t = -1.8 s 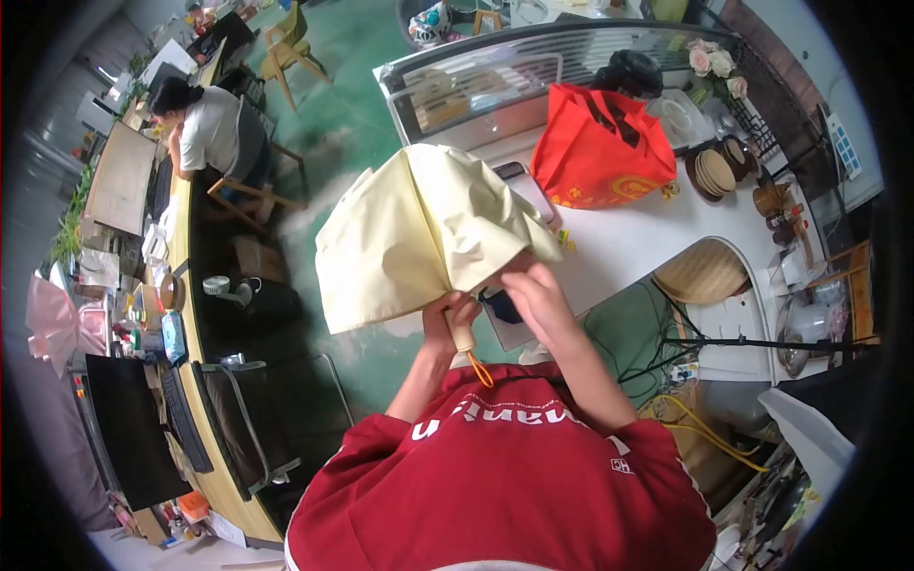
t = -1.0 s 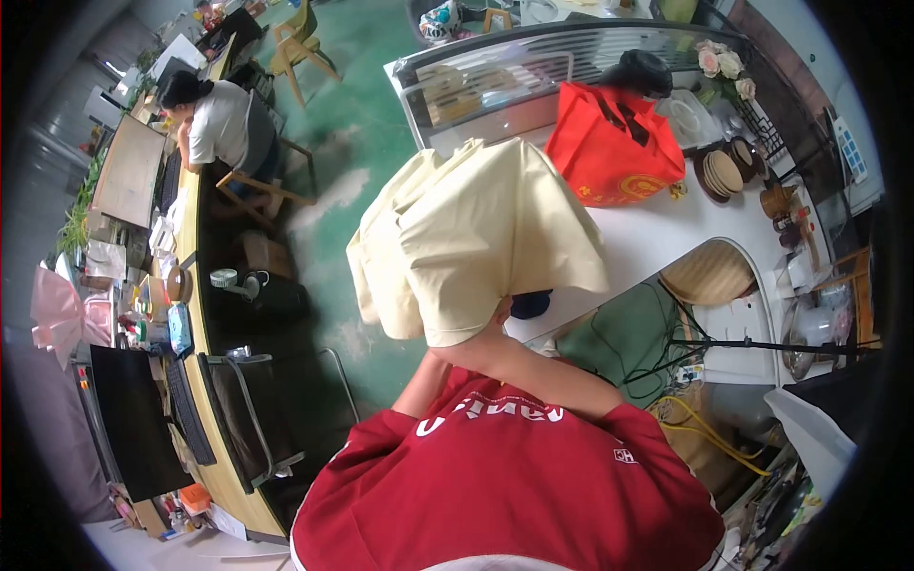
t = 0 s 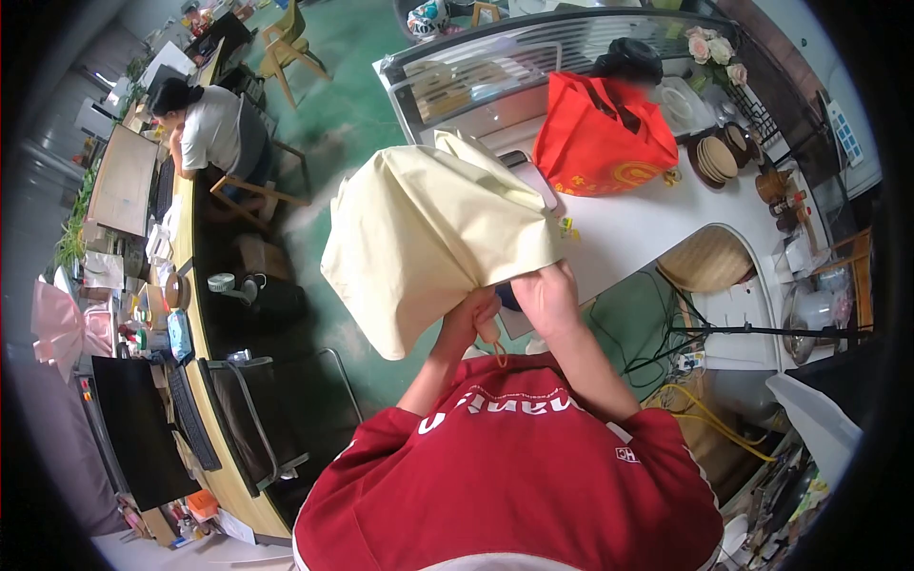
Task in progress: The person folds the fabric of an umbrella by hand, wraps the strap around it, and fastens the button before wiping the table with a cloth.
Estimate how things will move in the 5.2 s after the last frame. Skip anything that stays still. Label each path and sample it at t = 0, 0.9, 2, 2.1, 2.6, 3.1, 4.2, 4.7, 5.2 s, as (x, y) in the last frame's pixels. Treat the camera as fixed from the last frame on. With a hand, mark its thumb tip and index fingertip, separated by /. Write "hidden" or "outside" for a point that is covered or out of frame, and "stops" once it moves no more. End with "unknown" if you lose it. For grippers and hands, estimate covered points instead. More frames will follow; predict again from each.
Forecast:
pale yellow folding umbrella: (436, 236) (462, 245) (440, 225) (452, 226) (421, 224) (417, 220) (403, 233) (410, 239) (409, 239)
left hand: (489, 289)/(480, 299) (495, 297)/(496, 302) (461, 290)/(471, 291) (475, 295)/(482, 296) (474, 270)/(478, 269) (436, 297)/(443, 294) (466, 278)/(474, 278) (452, 302)/(457, 302) (443, 294)/(445, 297)
right hand: (530, 252)/(522, 226) (480, 258)/(462, 226) (532, 261)/(521, 236) (542, 251)/(531, 224) (421, 353)/(421, 353) (517, 287)/(503, 244) (461, 343)/(448, 306) (519, 264)/(520, 258) (568, 234)/(563, 224)

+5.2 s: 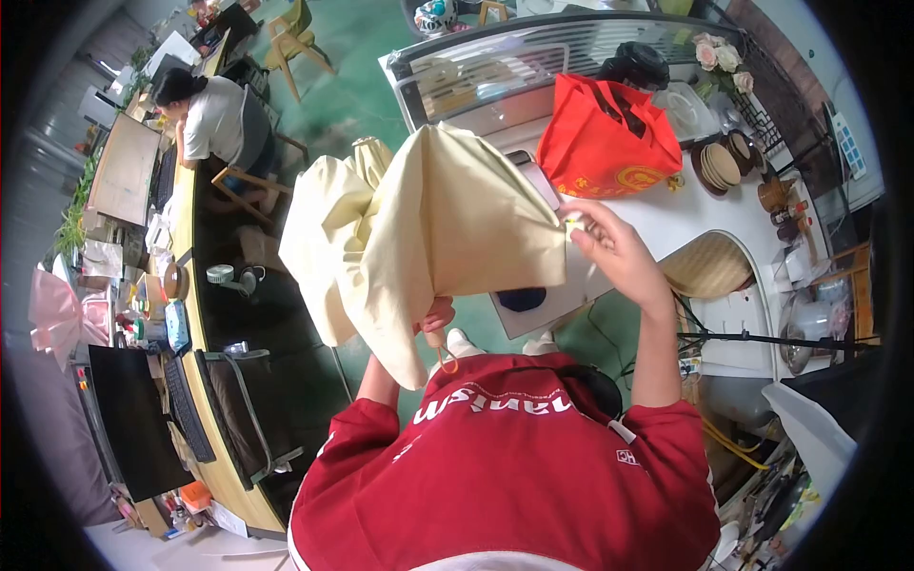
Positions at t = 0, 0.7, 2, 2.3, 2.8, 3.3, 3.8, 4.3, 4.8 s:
pale yellow folding umbrella: (411, 236) (410, 210) (483, 209) (441, 187) (484, 265) (479, 225) (466, 218) (478, 224) (505, 254)
left hand: (444, 292)/(445, 295) (424, 265)/(422, 262) (475, 273)/(475, 260) (433, 241)/(446, 231) (452, 220)/(457, 199) (418, 203)/(418, 197) (398, 210)/(401, 212) (416, 228)/(411, 229) (436, 248)/(430, 245)
right hand: (572, 237)/(567, 226) (560, 267)/(558, 274) (581, 231)/(582, 263) (603, 294)/(602, 311) (572, 147)/(566, 145) (563, 117)/(535, 104) (533, 187)/(535, 175) (527, 218)/(523, 214) (562, 149)/(557, 141)

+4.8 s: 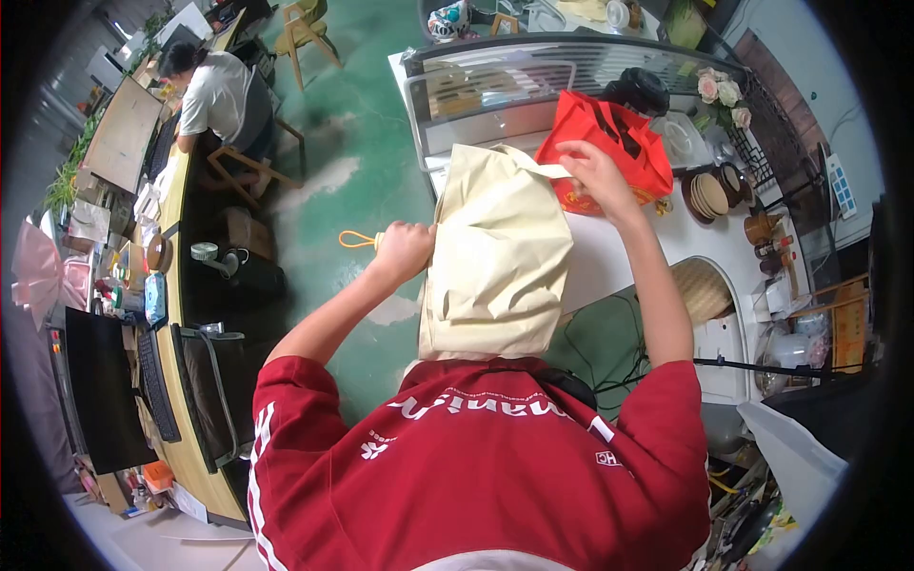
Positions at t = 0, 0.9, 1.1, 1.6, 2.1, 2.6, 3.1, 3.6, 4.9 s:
pale yellow folding umbrella: (496, 254) (479, 261) (473, 274) (463, 257) (481, 212) (491, 224) (515, 212) (481, 211) (538, 266)
left hand: (427, 243)/(422, 240) (408, 235)/(410, 229) (409, 235)/(410, 228) (414, 224)/(414, 221) (416, 224)/(405, 221) (456, 287)/(448, 282) (496, 313)/(489, 313) (490, 321)/(484, 317) (500, 352)/(526, 337)
right hand: (562, 158)/(557, 150) (557, 186)/(556, 190) (568, 179)/(556, 185) (565, 115)/(556, 84) (501, 337)/(491, 326) (598, 260)/(600, 253) (557, 245)/(561, 241) (557, 236)/(557, 225) (548, 268)/(548, 253)

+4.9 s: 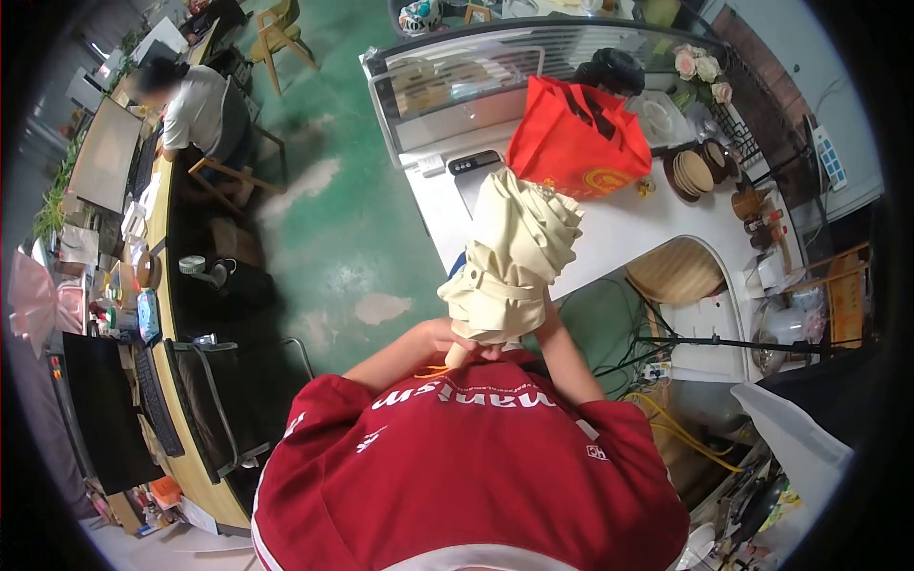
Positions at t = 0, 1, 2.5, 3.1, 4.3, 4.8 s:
pale yellow folding umbrella: (511, 257) (500, 234) (462, 296) (486, 282) (449, 225) (437, 223)
left hand: (476, 347)/(504, 329) (456, 277)/(437, 247) (401, 282)/(397, 274) (430, 293)/(441, 265) (458, 282)/(448, 249) (424, 265)/(418, 245)
right hand: (523, 258)/(522, 242) (514, 282)/(513, 273) (537, 254)/(531, 244) (554, 239)/(538, 235) (557, 211)/(549, 194) (532, 246)/(522, 257)

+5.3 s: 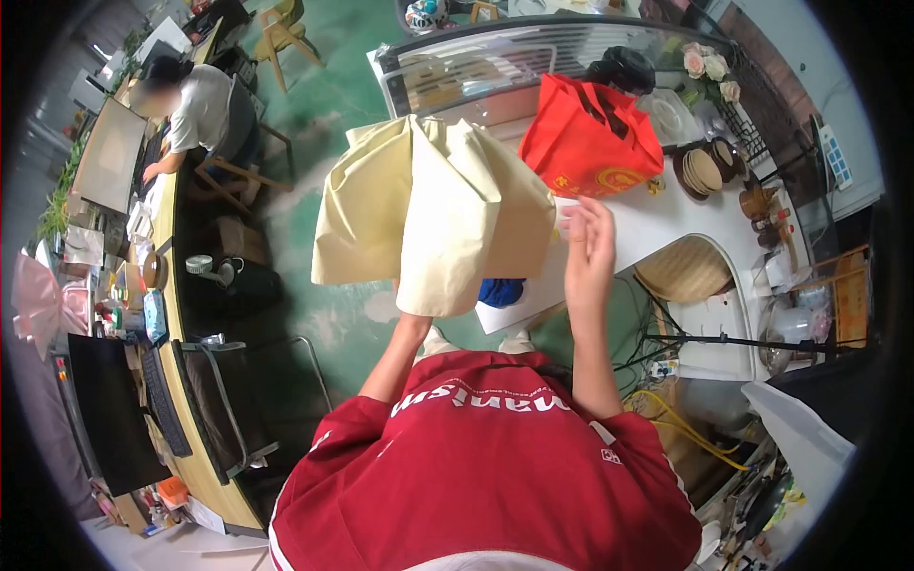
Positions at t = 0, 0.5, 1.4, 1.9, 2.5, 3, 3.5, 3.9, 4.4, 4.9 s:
pale yellow folding umbrella: (433, 214) (432, 209) (482, 206) (476, 205) (461, 206) (479, 205) (463, 202) (463, 208) (447, 206) (462, 193)
left hand: (444, 267)/(431, 247) (451, 256)/(442, 243) (461, 263)/(474, 264) (458, 268)/(461, 269) (480, 276)/(474, 270) (450, 273)/(446, 254) (446, 268)/(439, 241) (486, 284)/(478, 264) (473, 261)/(458, 247) (428, 244)/(435, 209)
right hand: (578, 214)/(591, 201) (532, 213)/(528, 224) (557, 209)/(553, 230) (562, 182)/(547, 183) (559, 201)/(560, 204) (527, 191)/(550, 166) (530, 197)/(553, 177) (543, 197)/(550, 179) (531, 210)/(548, 191) (478, 200)/(495, 196)

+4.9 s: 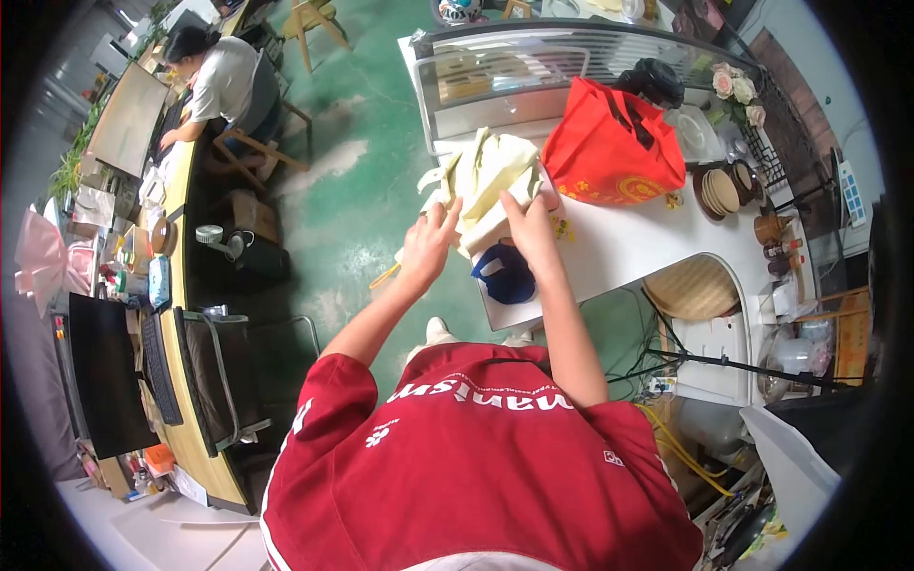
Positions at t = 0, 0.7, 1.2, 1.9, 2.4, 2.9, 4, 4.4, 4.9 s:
pale yellow folding umbrella: (486, 186) (486, 194) (487, 182) (474, 190) (481, 202) (488, 212) (491, 233) (497, 256) (488, 227)
left hand: (446, 233)/(457, 199) (483, 258)/(481, 246) (480, 252)/(471, 226) (417, 238)/(428, 199) (422, 244)/(445, 207) (434, 250)/(451, 218) (451, 265)/(448, 231) (462, 289)/(466, 265) (460, 271)/(451, 255)
right hand: (502, 194)/(519, 192) (539, 194)/(543, 208) (552, 204)/(565, 201) (543, 194)/(547, 189) (543, 194)/(547, 201) (542, 212)/(544, 216) (516, 239)/(500, 222) (522, 284)/(509, 277) (515, 301)/(493, 288)

